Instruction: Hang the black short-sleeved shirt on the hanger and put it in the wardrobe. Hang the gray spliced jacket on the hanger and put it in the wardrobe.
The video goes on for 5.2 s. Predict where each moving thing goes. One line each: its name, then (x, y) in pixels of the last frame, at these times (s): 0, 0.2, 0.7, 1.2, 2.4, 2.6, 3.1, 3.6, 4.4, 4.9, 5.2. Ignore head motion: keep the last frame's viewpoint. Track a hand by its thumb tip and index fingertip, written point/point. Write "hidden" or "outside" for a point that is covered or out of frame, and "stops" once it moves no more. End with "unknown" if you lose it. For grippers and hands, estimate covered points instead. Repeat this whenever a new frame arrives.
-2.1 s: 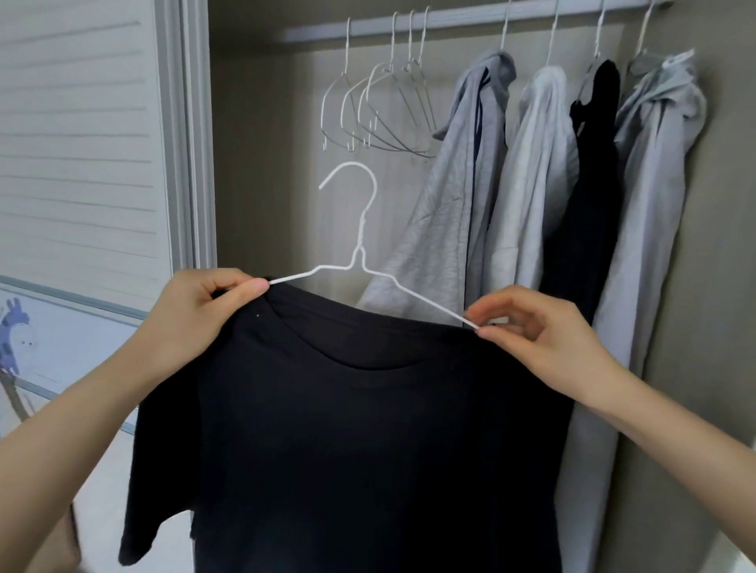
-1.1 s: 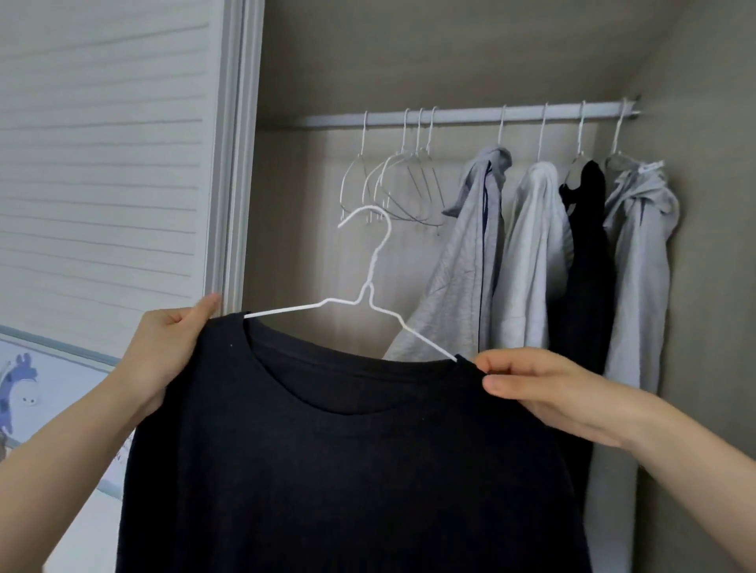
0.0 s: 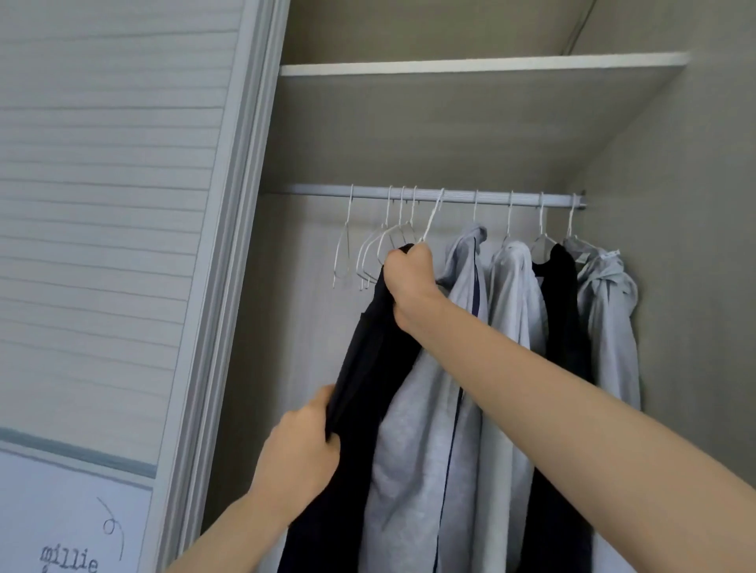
black short-sleeved shirt: (348, 425) (348, 384) (418, 325) (427, 342) (425, 350) (425, 350) hidden hidden hidden hidden hidden
white wire hanger: (421, 242) (434, 218) (451, 216) (433, 238) hidden hidden hidden hidden hidden hidden hidden
left hand: (321, 429)/(343, 383) (317, 390)/(333, 367) (398, 363)/(405, 343) (410, 376)/(416, 347) outside outside unknown
right hand: (396, 269)/(396, 256) (408, 241)/(407, 241) (426, 236)/(451, 228) (440, 269)/(444, 254) (278, 552)/(275, 524) outside unknown

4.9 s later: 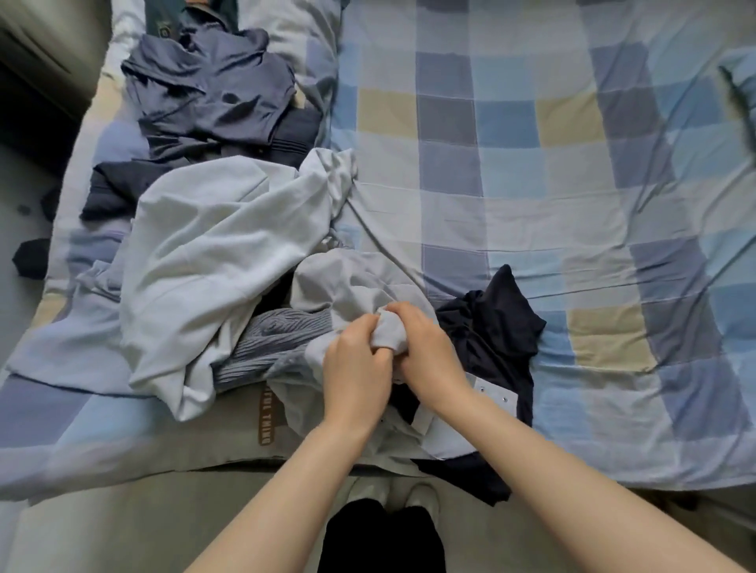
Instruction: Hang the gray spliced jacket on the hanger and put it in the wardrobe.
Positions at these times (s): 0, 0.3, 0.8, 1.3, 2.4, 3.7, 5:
gray spliced jacket: (348, 331) (394, 345) (478, 342) outside hidden hidden hidden
left hand: (378, 341)/(390, 338) (388, 358)/(401, 340) (392, 271)/(411, 292) unknown
right hand: (403, 352)/(384, 309) (493, 351)/(462, 336) outside/(713, 241) unknown

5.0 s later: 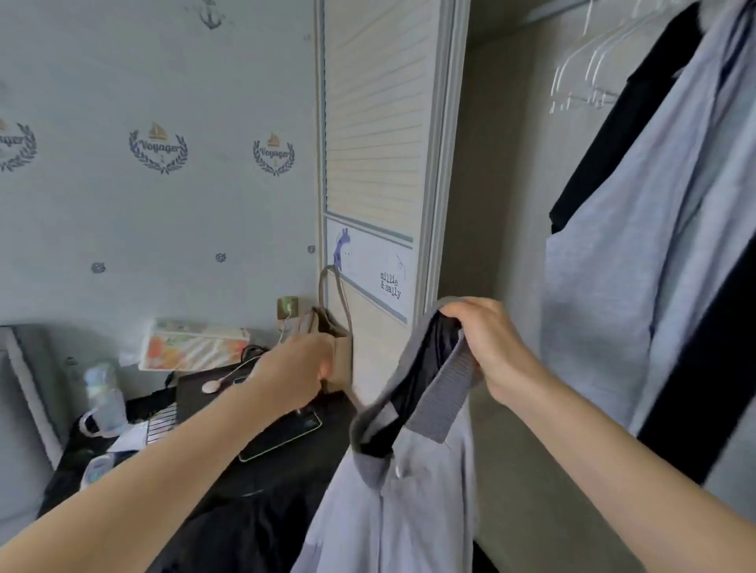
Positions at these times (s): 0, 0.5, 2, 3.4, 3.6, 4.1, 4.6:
gray spliced jacket: (402, 484) (464, 397) (432, 279) (453, 260) (439, 292) (425, 372) (429, 385)
white wire hanger: hidden (556, 38) (592, 41) (619, 20) (602, 32) (501, 214) (501, 247)
left hand: (325, 381)/(329, 379) (449, 323)/(441, 338) (460, 189)/(451, 204) (478, 198)/(475, 209) (474, 217)/(471, 226) (456, 260)/(453, 268) (467, 261)/(467, 270)
right hand: (442, 310)/(440, 325) (487, 231)/(486, 252) (551, 80)/(555, 93) (565, 46)/(571, 58) (546, 84)/(557, 86) (555, 235)/(540, 242) (607, 282)/(586, 289)

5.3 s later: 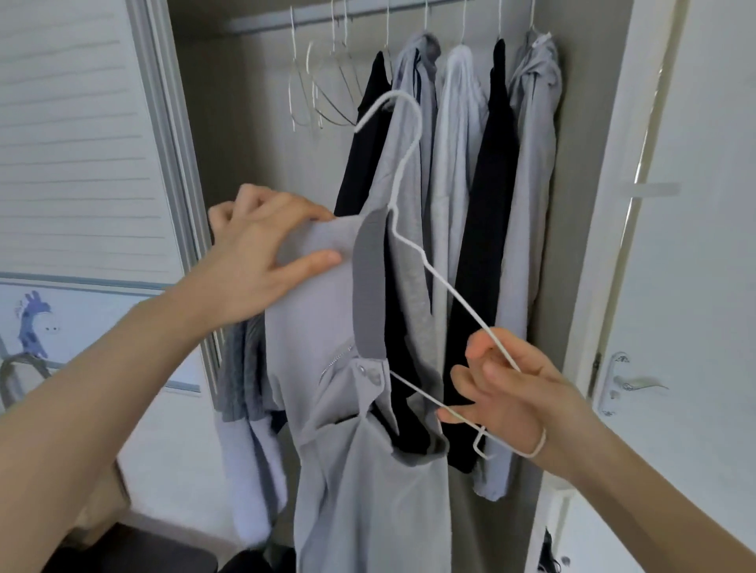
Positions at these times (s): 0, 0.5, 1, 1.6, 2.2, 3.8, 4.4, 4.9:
gray spliced jacket: (343, 413) (337, 425) (348, 434) (396, 460) (404, 474) (375, 414) (330, 342) (224, 276)
white wire hanger: (393, 254) (334, 193) (284, 261) (388, 306) (383, 313) (343, 234) (285, 163) (297, 121)
left hand: (336, 247)/(334, 231) (317, 186)/(305, 214) (287, 267)/(265, 284) (387, 311)/(355, 319) (377, 320)/(339, 330) (294, 258)/(277, 278) (261, 189)/(251, 216) (287, 220)/(205, 122)
right hand: (479, 375)/(460, 363) (446, 371)/(409, 377) (486, 395)/(495, 387) (441, 316)/(426, 293) (419, 342)/(414, 303) (470, 284)/(456, 308) (374, 208)/(382, 233) unknown

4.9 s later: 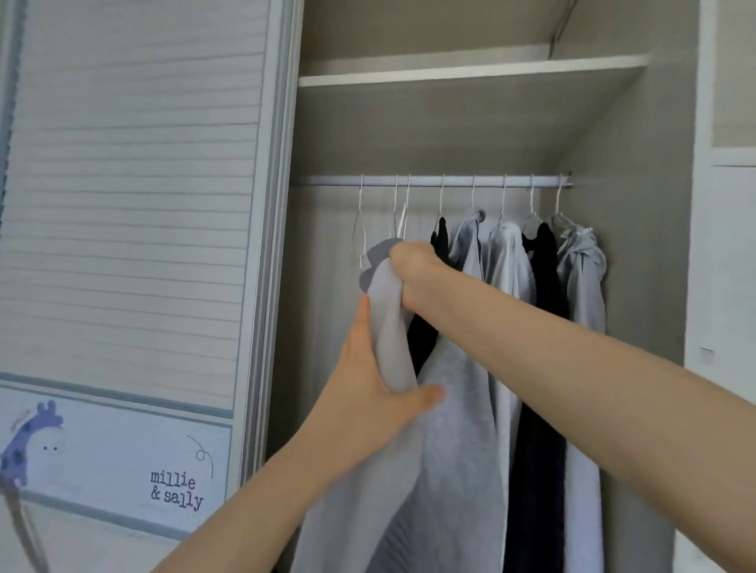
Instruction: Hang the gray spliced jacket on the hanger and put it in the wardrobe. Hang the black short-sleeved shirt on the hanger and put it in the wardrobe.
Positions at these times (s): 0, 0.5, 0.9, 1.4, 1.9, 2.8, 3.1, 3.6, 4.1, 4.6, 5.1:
gray spliced jacket: (372, 437) (339, 426) (389, 397) (410, 357) (405, 349) (409, 317) (404, 303) (405, 316) (395, 376) (395, 376) hidden
white wire hanger: (421, 284) (423, 253) (420, 285) (420, 262) (416, 255) (437, 197) (421, 203) (413, 222) (413, 222) hidden hidden
left hand: (442, 385)/(367, 287) (339, 391)/(341, 354) (372, 452)/(401, 381) (380, 379)/(417, 340) (395, 388)/(431, 347) (390, 308)/(408, 267) (392, 316)/(402, 285) (399, 362)/(397, 309) (345, 429)/(362, 394) outside/(268, 561) unknown

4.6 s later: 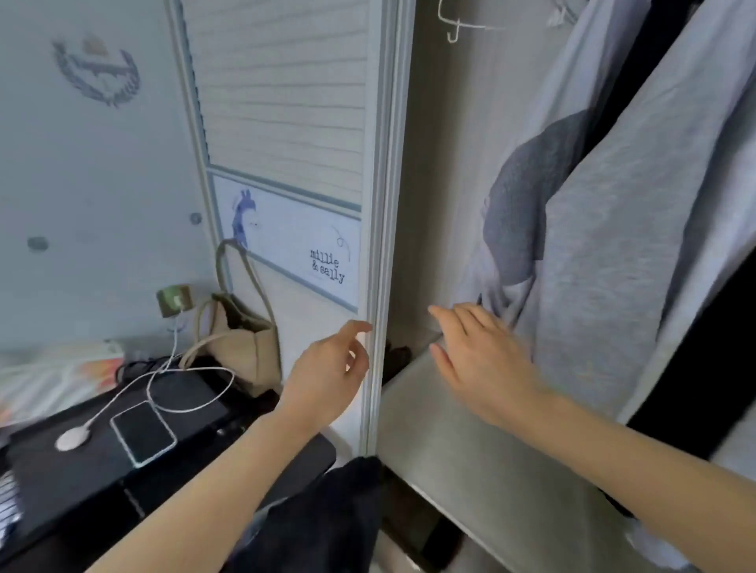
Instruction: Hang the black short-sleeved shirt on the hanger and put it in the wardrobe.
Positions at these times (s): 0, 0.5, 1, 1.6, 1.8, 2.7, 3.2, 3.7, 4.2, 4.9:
left hand: (360, 351)/(371, 326) outside unknown
right hand: (435, 347)/(436, 318) outside unknown

